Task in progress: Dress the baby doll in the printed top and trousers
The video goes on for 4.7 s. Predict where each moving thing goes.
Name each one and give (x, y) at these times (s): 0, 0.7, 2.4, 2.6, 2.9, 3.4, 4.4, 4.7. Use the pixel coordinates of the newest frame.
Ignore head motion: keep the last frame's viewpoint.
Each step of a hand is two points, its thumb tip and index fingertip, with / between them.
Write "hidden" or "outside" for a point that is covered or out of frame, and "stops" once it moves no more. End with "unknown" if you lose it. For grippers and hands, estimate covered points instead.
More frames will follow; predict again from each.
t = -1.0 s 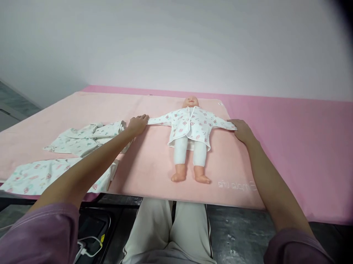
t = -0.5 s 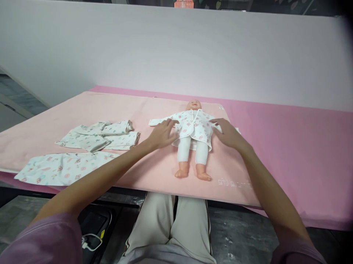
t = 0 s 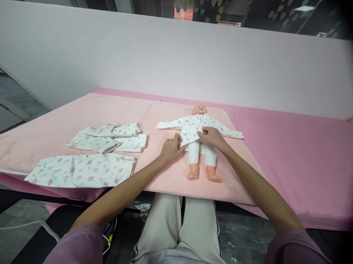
white baby top with pink print: (197, 128) (193, 132) (201, 132) (201, 133) (201, 133) (205, 134) (203, 133) (203, 131)
left hand: (183, 146)/(181, 142) (181, 148)/(183, 146) (188, 117)/(185, 119) (188, 116)/(186, 120) (192, 112)/(191, 110) (221, 119)/(223, 118) (220, 123)/(214, 125) (220, 125)/(220, 124)
right hand: (199, 133)/(207, 136) (184, 116)/(186, 116) (222, 135)/(221, 136) (236, 142)/(238, 145) (233, 139)/(236, 143) (227, 141)/(225, 140) (219, 152)/(213, 139) (218, 153)/(212, 143)

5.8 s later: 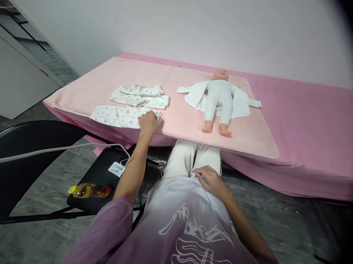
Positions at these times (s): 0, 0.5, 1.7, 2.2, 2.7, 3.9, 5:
white baby trousers with pink print: (125, 117) (205, 195) (226, 154) (260, 67) (238, 57) (232, 74) (237, 79)
left hand: (160, 117)/(156, 119) (203, 202)/(207, 198) (232, 144)/(236, 136) outside (239, 4)/(246, 26) (246, 25)/(247, 43) (245, 43)/(235, 51)
right hand: (198, 176)/(192, 175) (193, 154)/(183, 165) (214, 158)/(241, 143) unknown

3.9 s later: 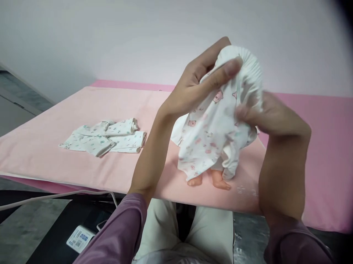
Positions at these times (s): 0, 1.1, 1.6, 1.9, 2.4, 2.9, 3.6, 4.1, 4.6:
white baby trousers with pink print: (220, 117) (229, 122) (238, 104) (228, 112) (218, 109) (213, 107) (223, 124) (231, 120) (237, 114)
left hand: (233, 59)/(236, 80) (234, 83)/(219, 88) (234, 76)/(223, 93) (226, 90)/(224, 93) (212, 92)/(206, 90) (219, 91)/(199, 87) (248, 118)/(217, 107) (278, 90)/(228, 106) (254, 67)/(237, 82)
right hand: (234, 119)/(227, 117) (230, 140)/(227, 135) (251, 80)/(240, 71) (234, 120)/(225, 103) (217, 115)/(230, 82) (214, 102)/(216, 91) (219, 122)/(232, 128) (218, 129)/(244, 129) (232, 124)/(223, 113)

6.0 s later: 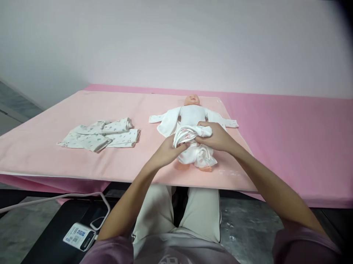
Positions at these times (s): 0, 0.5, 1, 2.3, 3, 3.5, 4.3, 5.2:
white baby trousers with pink print: (194, 145) (187, 171) (188, 168) (194, 157) (193, 155) (194, 153) (193, 153) (194, 150)
baby doll: (193, 122) (193, 122) (191, 130) (191, 123) (190, 127) stops
left hand: (192, 143)/(191, 139) (181, 165)/(178, 168) (181, 158)/(180, 163) (199, 142)/(197, 141) (195, 142)/(196, 145) (194, 152)/(200, 145) (195, 143)/(198, 140) (189, 158)/(192, 154)
right hand: (195, 139)/(199, 137) (190, 164)/(185, 157) (190, 163)/(186, 152) (204, 145)/(204, 144) (206, 150)/(198, 148) (202, 160)/(193, 153) (205, 166)/(191, 152) (192, 148)/(197, 139)

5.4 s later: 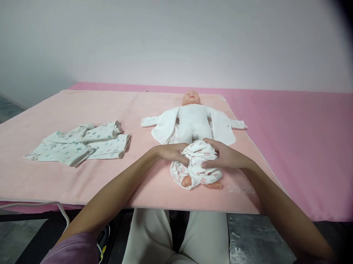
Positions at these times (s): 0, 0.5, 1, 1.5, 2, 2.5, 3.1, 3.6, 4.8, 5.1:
left hand: (192, 169)/(198, 165) (188, 161)/(200, 156) (189, 158)/(193, 155) (193, 151)/(201, 148) (195, 150)/(202, 147) (190, 148)/(200, 147) (196, 152)/(203, 151) (197, 157)/(206, 155) (194, 166)/(200, 162) (185, 176)/(195, 166)
right hand: (202, 168)/(196, 151) (205, 163)/(198, 156) (204, 154)/(194, 149) (201, 151)/(195, 149) (203, 154)/(198, 155) (199, 159)/(195, 158) (203, 158)/(193, 149) (202, 167)/(190, 151) (208, 159)/(194, 148) (204, 162)/(192, 151)

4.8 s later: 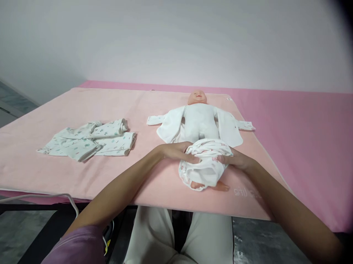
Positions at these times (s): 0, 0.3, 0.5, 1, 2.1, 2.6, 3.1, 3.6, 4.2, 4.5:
white baby trousers with pink print: (204, 162) (204, 162) (203, 162) (205, 162) (222, 188) (224, 185) (228, 184) (227, 183) (227, 181) (227, 184)
left hand: (200, 166)/(206, 163) (191, 176)/(201, 167) (195, 177)/(206, 164) (204, 165)/(210, 164) (223, 181)/(223, 173) (225, 187)/(223, 174) (223, 185)/(223, 169) (225, 182)/(225, 170) (224, 179)/(224, 168) (221, 179)/(228, 171)
right hand: (215, 160)/(200, 148) (211, 163)/(198, 151) (218, 176)/(199, 158) (223, 169)/(213, 171) (221, 194)/(228, 182) (229, 190)/(229, 183) (233, 188)/(233, 189) (235, 187)/(233, 186) (235, 187)/(233, 183) (231, 187)/(227, 178)

